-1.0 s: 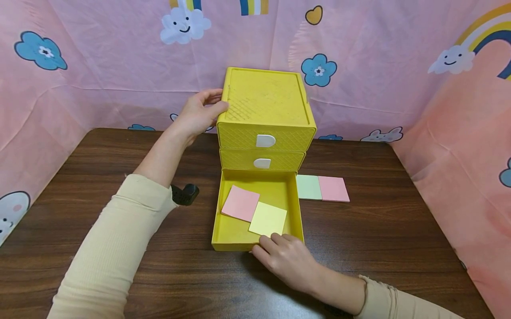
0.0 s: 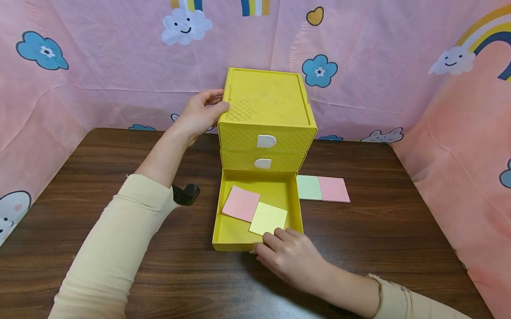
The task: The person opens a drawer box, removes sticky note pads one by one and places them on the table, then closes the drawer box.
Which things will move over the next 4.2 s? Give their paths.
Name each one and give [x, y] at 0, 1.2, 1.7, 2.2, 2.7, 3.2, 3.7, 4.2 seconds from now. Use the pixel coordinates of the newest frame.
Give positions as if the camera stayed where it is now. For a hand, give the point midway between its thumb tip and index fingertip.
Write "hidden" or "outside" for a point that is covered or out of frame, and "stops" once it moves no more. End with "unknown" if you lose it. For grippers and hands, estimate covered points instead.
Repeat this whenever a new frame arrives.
right hand: [251, 250] [241, 221] [236, 207] [236, 205] [231, 209] [229, 210] [232, 208] [232, 207]

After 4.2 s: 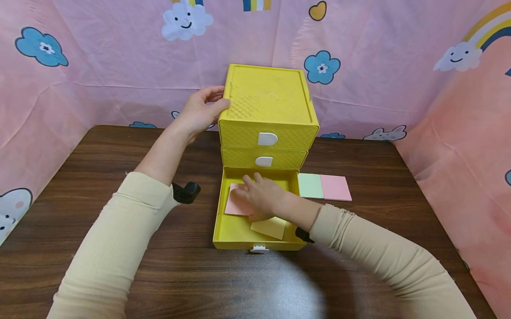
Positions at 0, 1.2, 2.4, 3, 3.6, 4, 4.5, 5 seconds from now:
pink sticky note pad: [242, 199] [254, 200] [283, 192] [306, 191] [324, 188] [334, 186] [343, 185] [350, 185]
right hand: [233, 205] [245, 206] [276, 199] [297, 197] [314, 194] [323, 191] [333, 188] [341, 187]

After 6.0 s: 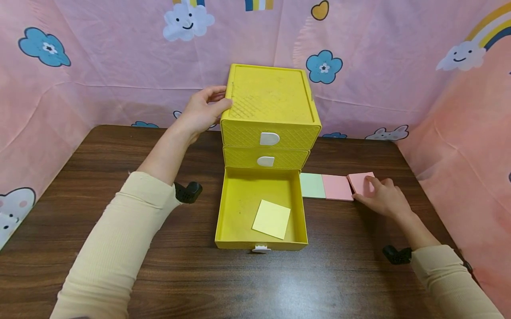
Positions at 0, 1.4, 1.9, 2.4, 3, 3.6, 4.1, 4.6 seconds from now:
right hand: [352, 186] [355, 189] [354, 189] [354, 189] [357, 190] [358, 182] [351, 178] [340, 175]

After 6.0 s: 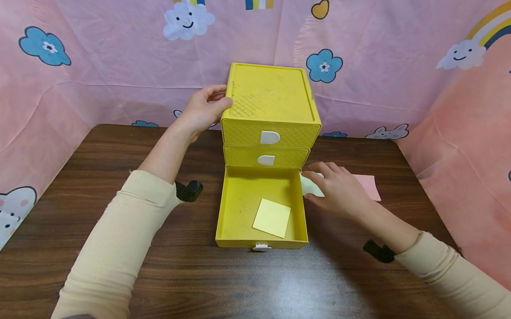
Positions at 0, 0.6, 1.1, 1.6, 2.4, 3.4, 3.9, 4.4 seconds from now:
right hand: [296, 184] [284, 192] [273, 205] [259, 218] [250, 215] [247, 218] [247, 219] [245, 213]

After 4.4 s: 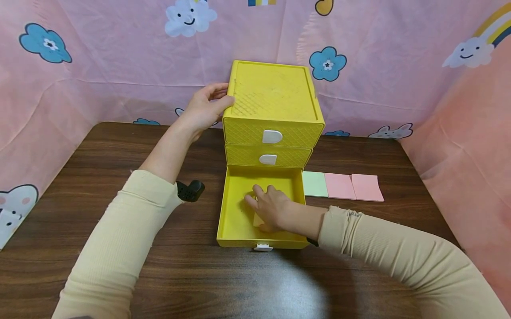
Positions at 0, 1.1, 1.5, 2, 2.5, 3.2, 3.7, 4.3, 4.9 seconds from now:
yellow sticky note pad: [270, 214] [267, 209] [266, 209] [266, 209] [270, 208] [280, 205] [290, 202] [309, 198] [324, 194]
right hand: [246, 212] [248, 213] [252, 214] [250, 212] [256, 212] [266, 211] [276, 208] [294, 203] [309, 195]

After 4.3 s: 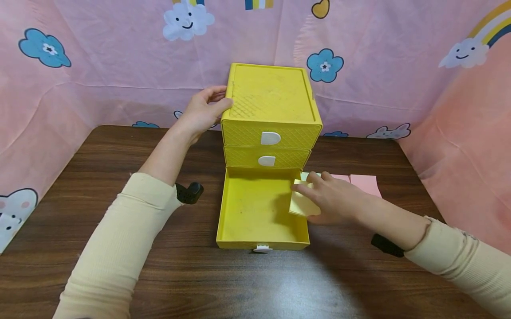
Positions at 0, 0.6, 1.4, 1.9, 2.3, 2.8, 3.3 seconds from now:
yellow sticky note pad: [307, 198] [322, 194] [338, 187] [347, 186] [353, 186] [361, 185] [368, 184]
right hand: [293, 203] [308, 196] [325, 185] [333, 184] [339, 183] [349, 181] [357, 180]

